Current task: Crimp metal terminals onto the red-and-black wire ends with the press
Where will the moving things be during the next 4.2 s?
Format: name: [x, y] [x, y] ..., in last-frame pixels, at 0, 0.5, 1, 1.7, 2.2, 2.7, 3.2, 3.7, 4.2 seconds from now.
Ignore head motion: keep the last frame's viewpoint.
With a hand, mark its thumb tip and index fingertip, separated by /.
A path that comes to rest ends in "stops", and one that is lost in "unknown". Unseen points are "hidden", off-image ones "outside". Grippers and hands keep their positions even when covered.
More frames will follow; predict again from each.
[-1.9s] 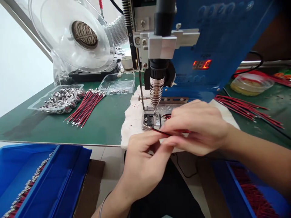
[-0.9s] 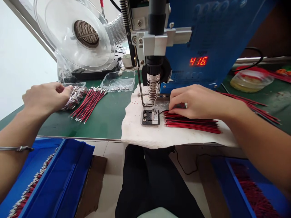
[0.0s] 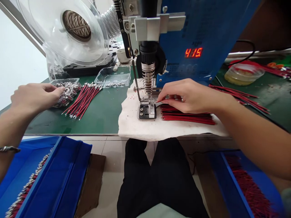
small metal terminal: hidden hidden [59, 85] [132, 85] [145, 101] [146, 100] [146, 99] [146, 98] [148, 102]
left hand: [77, 90]/[58, 95] [72, 93]/[60, 94] [59, 87]/[51, 90] [140, 84]/[130, 86] [148, 99]/[143, 101] [146, 98]/[146, 100] [138, 94]/[140, 89] [149, 92]/[145, 97] [149, 98]/[147, 103]
right hand: [163, 101]/[157, 106] [163, 101]/[158, 105] [165, 99]/[159, 105] [154, 99]/[153, 105] [155, 101]/[149, 109] [155, 102]/[151, 110] [156, 102]/[152, 109] [156, 101]/[154, 107] [154, 102]/[154, 108]

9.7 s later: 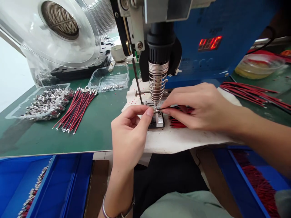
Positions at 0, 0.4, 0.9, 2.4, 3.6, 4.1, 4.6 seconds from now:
red-and-black wire: [179, 107] [179, 107] [179, 108] [180, 109] [175, 140] [74, 109] [73, 112]
small metal terminal: [155, 110] [154, 109] [153, 111] [153, 111] [138, 112] [76, 84] [77, 90]
left hand: [153, 107]/[153, 113] [152, 107]/[153, 113] [147, 94]/[143, 120] [149, 93]/[144, 122] [179, 135]/[183, 144] [74, 106]/[75, 106] [78, 108]/[71, 113]
right hand: [164, 108]/[161, 115] [163, 108]/[162, 115] [164, 108]/[162, 116] [165, 109]/[163, 117] [174, 130]/[177, 136] [178, 111]/[178, 113] [177, 111]/[178, 115]

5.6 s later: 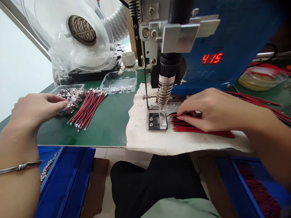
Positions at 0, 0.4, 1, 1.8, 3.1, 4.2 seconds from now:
small metal terminal: [67, 102] [96, 103] [158, 105] [160, 112] stops
right hand: [180, 115]/[180, 122] [179, 114]/[179, 123] [168, 109]/[167, 114] [167, 113]/[166, 118] stops

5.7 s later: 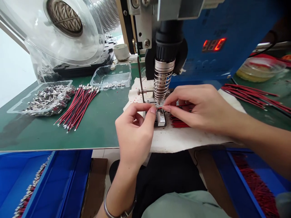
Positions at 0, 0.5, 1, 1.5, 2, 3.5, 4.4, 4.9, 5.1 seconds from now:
left hand: [156, 107]/[155, 111] [156, 107]/[156, 111] [156, 107]/[156, 111] [156, 107]/[156, 111] [156, 107]/[156, 112] [159, 103]/[157, 110] [156, 97]/[153, 112] [147, 99]/[152, 114] [148, 100]/[153, 114]

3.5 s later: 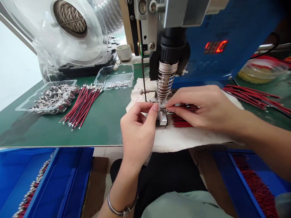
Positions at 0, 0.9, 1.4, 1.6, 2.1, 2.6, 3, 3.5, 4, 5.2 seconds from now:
left hand: [161, 103]/[159, 110] [159, 97]/[155, 112] [150, 99]/[154, 113] [150, 99]/[155, 114] [150, 99]/[154, 114] [149, 100]/[153, 116] [150, 98]/[153, 117] [148, 98]/[152, 117] [172, 130]/[182, 143] [174, 131]/[166, 156]
right hand: [169, 107]/[165, 114] [171, 107]/[166, 115] [171, 106]/[166, 114] [170, 106]/[166, 113] [170, 106]/[166, 114] [170, 107]/[166, 114] [170, 107]/[166, 115] [169, 105]/[167, 114] [168, 109]/[166, 119] [171, 100]/[166, 110]

